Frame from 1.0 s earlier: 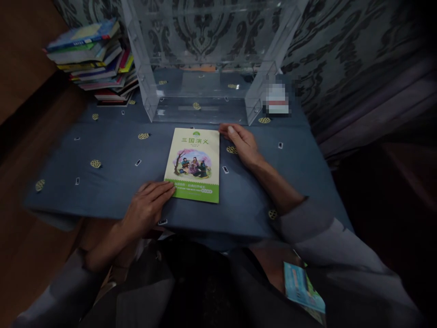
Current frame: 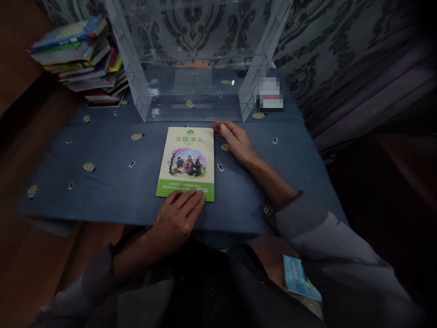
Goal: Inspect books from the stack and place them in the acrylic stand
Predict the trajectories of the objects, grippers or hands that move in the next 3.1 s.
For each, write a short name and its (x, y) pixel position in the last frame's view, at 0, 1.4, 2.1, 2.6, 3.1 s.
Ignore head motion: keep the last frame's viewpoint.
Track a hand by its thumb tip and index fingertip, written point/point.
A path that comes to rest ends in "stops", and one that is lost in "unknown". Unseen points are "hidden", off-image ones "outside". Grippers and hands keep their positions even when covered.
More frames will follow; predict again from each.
left hand: (191, 209)/(206, 200) (191, 206)/(207, 197) (166, 151)/(168, 146) (173, 139)/(183, 143) (165, 122)/(179, 126)
right hand: (220, 126)/(211, 124) (204, 153)/(201, 141) (204, 171)/(202, 154) (211, 165)/(219, 142) (220, 141)/(215, 124)

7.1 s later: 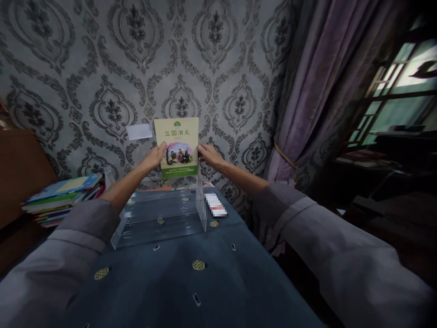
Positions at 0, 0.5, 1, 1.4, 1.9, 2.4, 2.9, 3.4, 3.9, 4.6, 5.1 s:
blue fairy tale book: (66, 187) (66, 187) (66, 187) (66, 187) (61, 188) (57, 194) (45, 206) (52, 315) (49, 321) outside (153, 326)
right hand: (195, 146)/(195, 153) (197, 146)/(195, 151) (200, 146)/(198, 149) (205, 201)/(202, 201) (188, 261)/(185, 267) (190, 260)/(187, 266) (187, 264)/(185, 267) (186, 270)/(184, 270) (187, 268)/(185, 271) (194, 267)/(188, 262) (199, 272)/(191, 262)

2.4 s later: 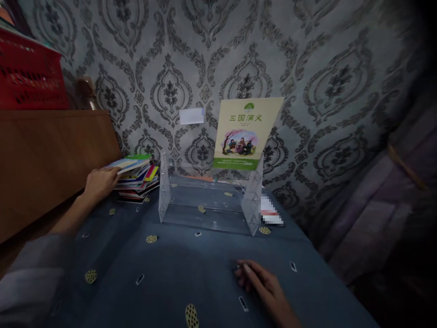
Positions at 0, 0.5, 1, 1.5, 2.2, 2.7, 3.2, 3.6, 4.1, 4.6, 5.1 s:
blue fairy tale book: (125, 166) (117, 174) (119, 258) (116, 260) (125, 288) (194, 307) (238, 314) (238, 310) (237, 300) (233, 312) (236, 310)
left hand: (123, 173)/(122, 170) (114, 189)/(117, 178) (95, 282)/(103, 255) (123, 225)/(125, 219) (130, 247)/(135, 234) (185, 251)/(185, 239) (212, 253)/(214, 241) (196, 239)/(201, 235) (198, 247)/(199, 240) (201, 251)/(208, 243) (200, 249)/(210, 240)
right hand: (244, 265)/(233, 266) (241, 268)/(232, 267) (239, 273)/(231, 270) (239, 272)/(231, 271) (243, 272)/(234, 263) (249, 280)/(239, 264) (250, 275)/(241, 260) (253, 273)/(243, 259) (262, 282)/(250, 264) (284, 282)/(278, 262) (262, 271)/(254, 255)

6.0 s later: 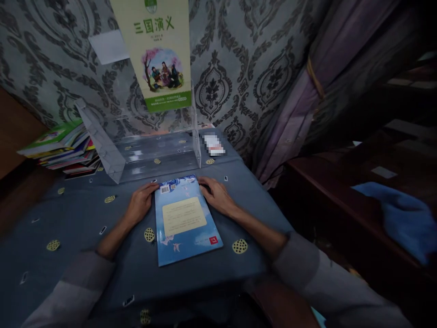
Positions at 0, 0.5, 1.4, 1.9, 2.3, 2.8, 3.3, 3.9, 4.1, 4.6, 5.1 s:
left hand: (150, 193)/(161, 187) (162, 187)/(175, 183) (186, 182)/(199, 178) (187, 186)/(200, 182) (188, 191)/(203, 188) (190, 198)/(206, 196) (194, 207)/(209, 206) (202, 240)/(223, 242) (200, 247)/(224, 248) (208, 257)/(223, 247) (212, 258)/(221, 246)
right hand: (201, 188)/(195, 180) (201, 187)/(195, 177) (202, 185)/(197, 172) (204, 184)/(197, 172) (205, 182)/(197, 172) (205, 182)/(197, 174) (203, 182)/(196, 177) (203, 183)/(196, 178) (203, 183)/(196, 178) (205, 190)/(198, 184) (211, 222)/(201, 213)

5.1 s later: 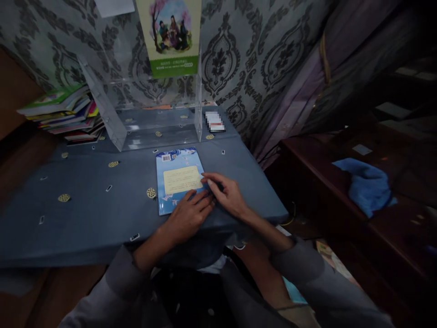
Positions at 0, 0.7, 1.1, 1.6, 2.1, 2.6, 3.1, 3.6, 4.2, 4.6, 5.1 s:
blue fairy tale book: (182, 179) (182, 179) (182, 179) (182, 179) (182, 179) (182, 179) (184, 220) (173, 205) (175, 154) (180, 167) (183, 175)
left hand: (206, 210)/(215, 202) (193, 217)/(201, 208) (157, 227)/(175, 214) (157, 226)/(170, 220) (152, 227)/(171, 214) (160, 225)/(173, 212) (163, 255)/(175, 239) (140, 209)/(146, 190) (145, 142)/(149, 137) (156, 157)/(161, 153) (160, 165)/(163, 161)
right hand: (208, 180)/(200, 174) (208, 198)/(198, 194) (210, 199)/(198, 196) (162, 221)/(148, 211) (158, 172)/(148, 168) (181, 160)/(178, 151) (183, 197)/(180, 175) (214, 186)/(192, 184) (200, 178)/(193, 174) (202, 176)/(200, 176) (203, 173)/(201, 169)

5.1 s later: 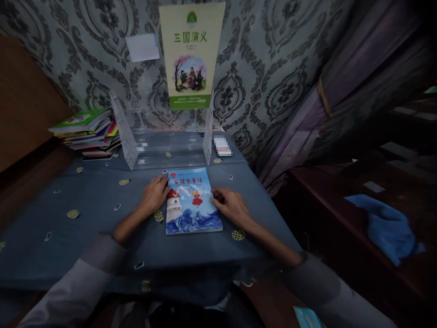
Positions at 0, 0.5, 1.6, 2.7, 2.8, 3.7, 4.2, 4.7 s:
left hand: (168, 186)/(171, 182) (169, 180)/(173, 175) (170, 178)/(176, 175) (185, 177)/(191, 175) (188, 176)/(194, 175) (197, 175)/(208, 172) stops
right hand: (211, 199)/(209, 193) (204, 184)/(199, 178) (206, 184)/(201, 180) (206, 184)/(202, 179) (206, 184)/(201, 180) (209, 183)/(203, 180) stops

